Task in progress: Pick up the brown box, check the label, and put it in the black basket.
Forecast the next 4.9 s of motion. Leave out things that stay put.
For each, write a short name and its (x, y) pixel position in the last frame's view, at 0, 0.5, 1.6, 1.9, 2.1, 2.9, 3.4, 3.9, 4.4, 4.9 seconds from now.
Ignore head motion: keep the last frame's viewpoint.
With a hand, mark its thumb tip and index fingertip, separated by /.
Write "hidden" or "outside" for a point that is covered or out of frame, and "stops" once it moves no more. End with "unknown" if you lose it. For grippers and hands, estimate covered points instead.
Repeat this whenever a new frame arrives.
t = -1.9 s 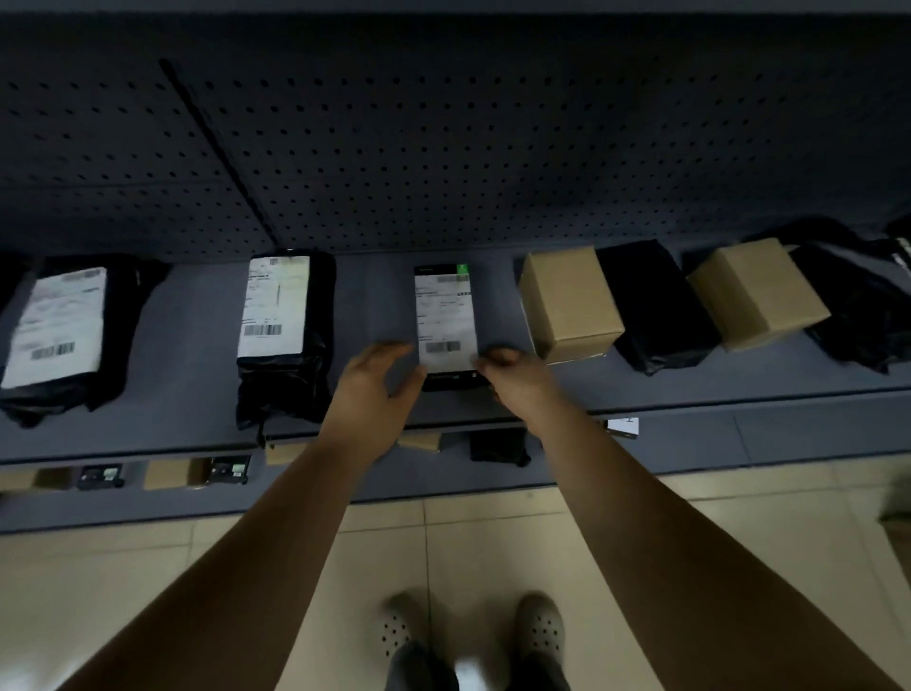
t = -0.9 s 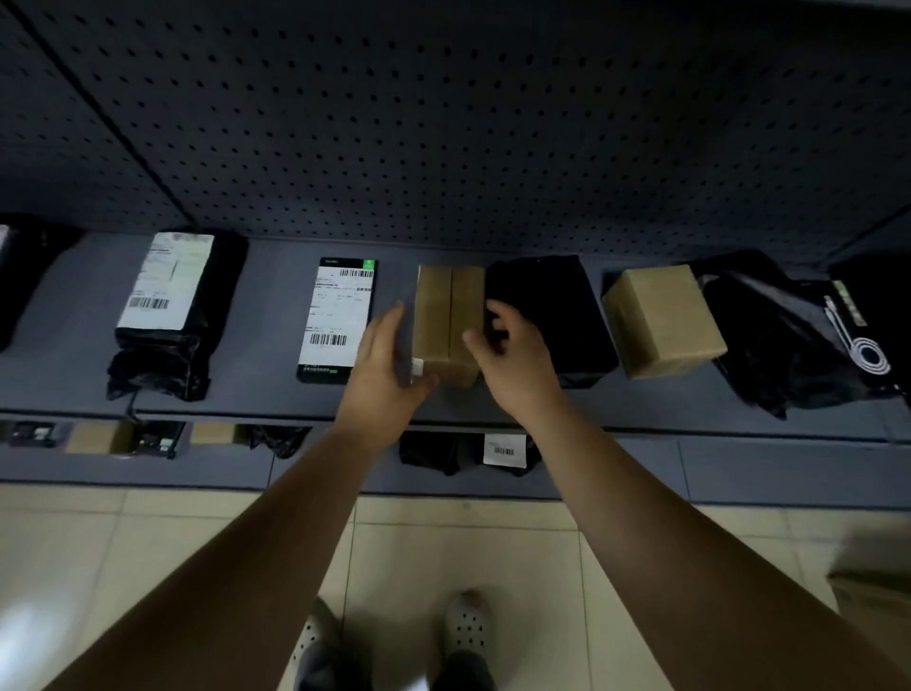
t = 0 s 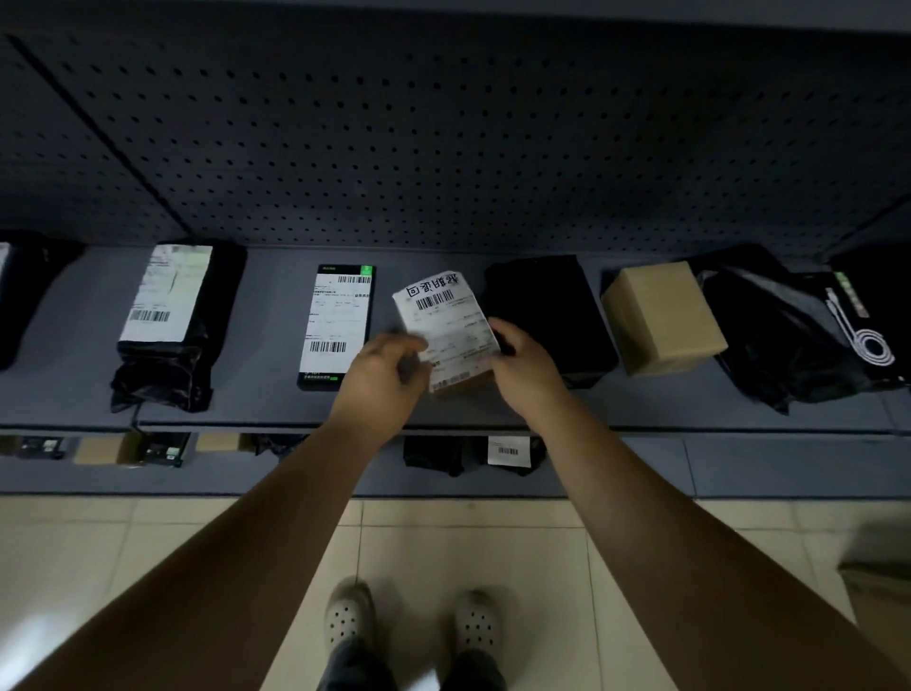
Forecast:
small brown box with large white label: (447, 332) (453, 335) (470, 295) (447, 332) (412, 397) hidden hidden hidden hidden hidden
left hand: (423, 362)/(421, 341) (411, 330)/(392, 306) (410, 354)/(400, 326) (359, 426)/(352, 374) (275, 518)/(273, 435) unknown
right hand: (486, 350)/(485, 315) (470, 376)/(488, 315) (500, 339)/(488, 330) (490, 391)/(473, 376) (456, 486)/(449, 440) unknown

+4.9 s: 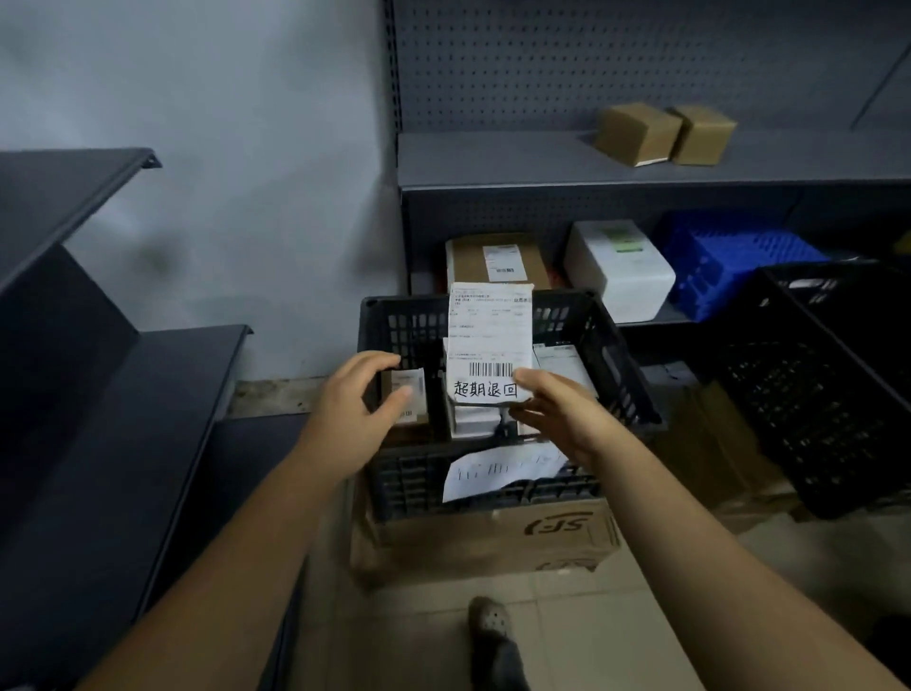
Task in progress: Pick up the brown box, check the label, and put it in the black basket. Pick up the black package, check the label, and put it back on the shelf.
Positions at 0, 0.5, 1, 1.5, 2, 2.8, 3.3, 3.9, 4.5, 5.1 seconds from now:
small brown box with large white label: (490, 342) (417, 370) (402, 447) (393, 405) hidden hidden hidden hidden hidden hidden
left hand: (407, 385)/(404, 355) (379, 365)/(376, 352) (352, 377)/(345, 368) (355, 364)/(347, 345) outside unknown
right hand: (510, 378)/(505, 382) (431, 392)/(433, 401) (420, 454)/(418, 463) (415, 369)/(420, 356) (229, 602)/(189, 540) unknown

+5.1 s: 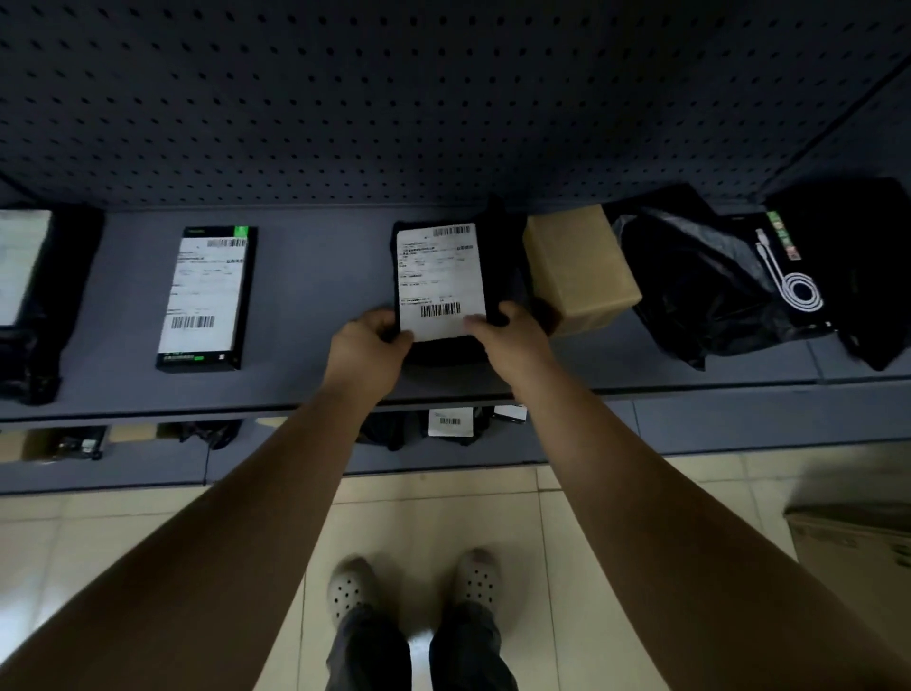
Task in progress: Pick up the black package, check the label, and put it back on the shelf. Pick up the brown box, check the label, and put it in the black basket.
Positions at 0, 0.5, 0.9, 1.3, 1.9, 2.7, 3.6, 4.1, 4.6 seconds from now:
black plastic package with white label: (453, 288) (455, 259) (449, 284) (424, 284) (406, 287) stops
small brown cardboard box with label: (581, 269) (581, 269) (581, 269) (581, 269) (581, 269) (563, 271) (569, 287) (555, 295) (556, 295)
left hand: (407, 328)/(409, 318) (378, 349)/(353, 308) (354, 392)/(329, 339) (333, 389)/(309, 338) (320, 357)/(310, 319) (574, 333)/(547, 285) (562, 309)/(552, 274) (551, 277)/(521, 235) (538, 291)/(499, 259)
right hand: (463, 316)/(490, 304) (471, 336)/(473, 303) (463, 378)/(463, 335) (442, 376)/(442, 336) (419, 320)/(436, 313) (608, 291)/(591, 299) (602, 316)/(596, 297) (562, 365)/(585, 288) (573, 313)/(578, 320)

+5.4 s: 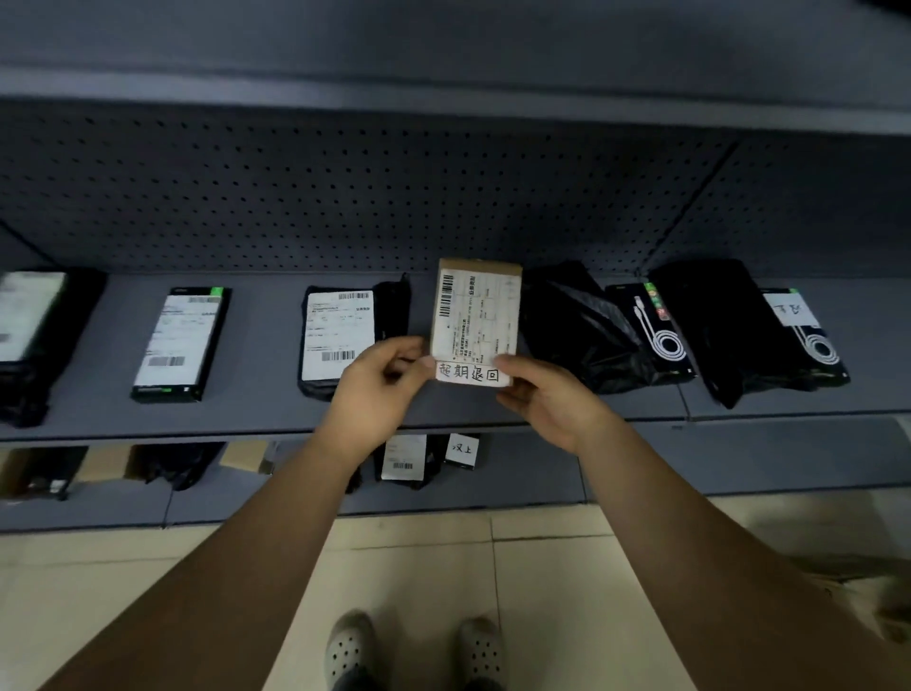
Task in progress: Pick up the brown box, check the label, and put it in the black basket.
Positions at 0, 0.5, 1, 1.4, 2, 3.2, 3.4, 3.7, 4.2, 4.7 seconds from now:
small brown cardboard box with label: (475, 322) (461, 361) hidden hidden hidden outside outside outside outside outside
left hand: (428, 359)/(425, 343) (317, 478)/(304, 400) unknown
right hand: (492, 367)/(483, 358) (502, 451)/(478, 416) unknown

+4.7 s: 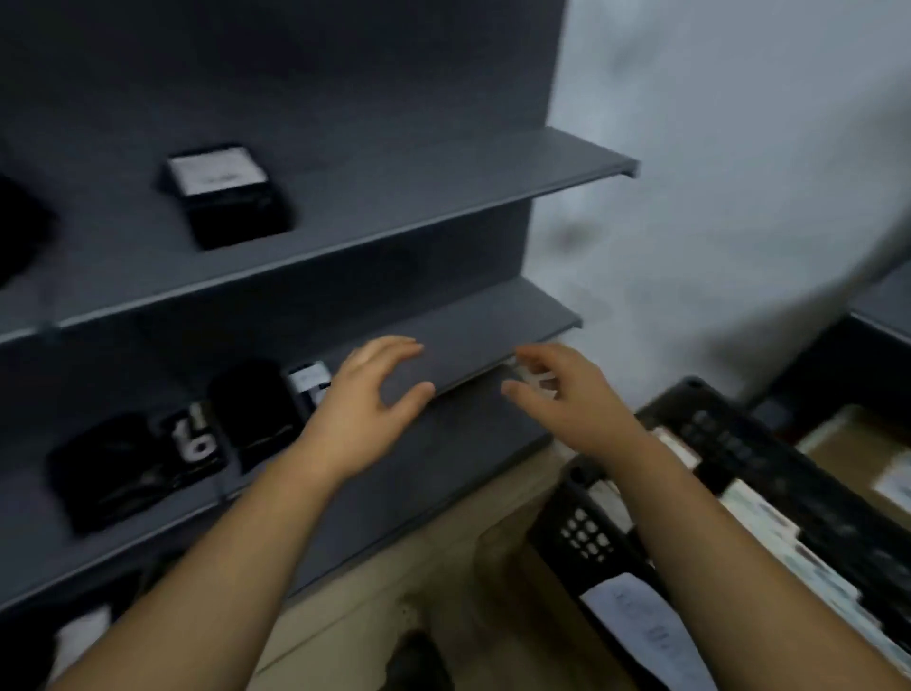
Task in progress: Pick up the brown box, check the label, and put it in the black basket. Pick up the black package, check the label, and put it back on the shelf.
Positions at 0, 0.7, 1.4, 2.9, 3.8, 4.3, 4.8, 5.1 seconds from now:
larger crinkled black plastic package: (111, 470) (111, 470) (108, 469) (100, 469) (85, 478) (14, 479) (3, 485) (9, 497)
left hand: (434, 386)/(426, 352) outside (28, 525)/(17, 512) (67, 507)/(66, 483) (29, 528)/(28, 513) outside outside outside
right hand: (500, 383)/(510, 353) outside (85, 480)/(109, 458) (113, 476)/(112, 484) (77, 505)/(104, 486) (16, 521)/(42, 493) (9, 527)/(22, 501) (15, 522)/(14, 513)

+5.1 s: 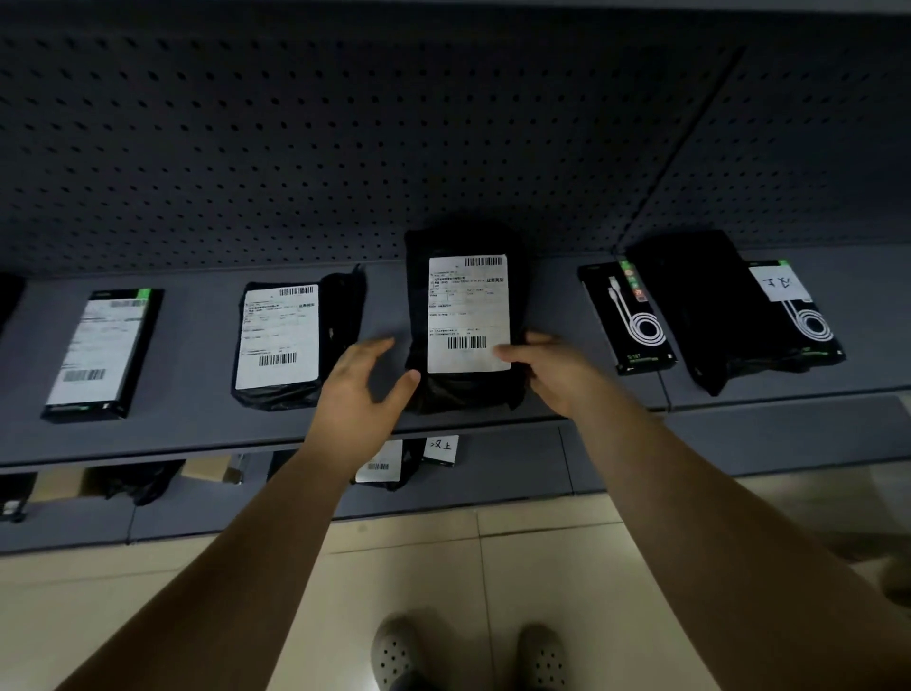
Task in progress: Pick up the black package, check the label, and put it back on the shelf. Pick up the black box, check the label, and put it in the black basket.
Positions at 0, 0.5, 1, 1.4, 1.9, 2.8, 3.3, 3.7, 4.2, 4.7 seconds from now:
slim black box with cable picture and label: (628, 315) (636, 308) (625, 312) (630, 302) (612, 316) (635, 326) (629, 275) (698, 311) hidden hidden
left hand: (413, 372)/(392, 337) (580, 361)/(568, 325) (624, 373)/(604, 334) (631, 368)/(615, 331) (597, 362)/(582, 331) (615, 310)/(617, 288) (598, 285)/(583, 272) (605, 365)/(596, 317) unknown
right hand: (490, 356)/(488, 343) (650, 338)/(647, 330) (649, 344)/(634, 321) (638, 314)/(619, 323) (632, 349)/(620, 341) (679, 291)/(671, 252) (631, 335)/(619, 339) (706, 385)/(688, 391) unknown

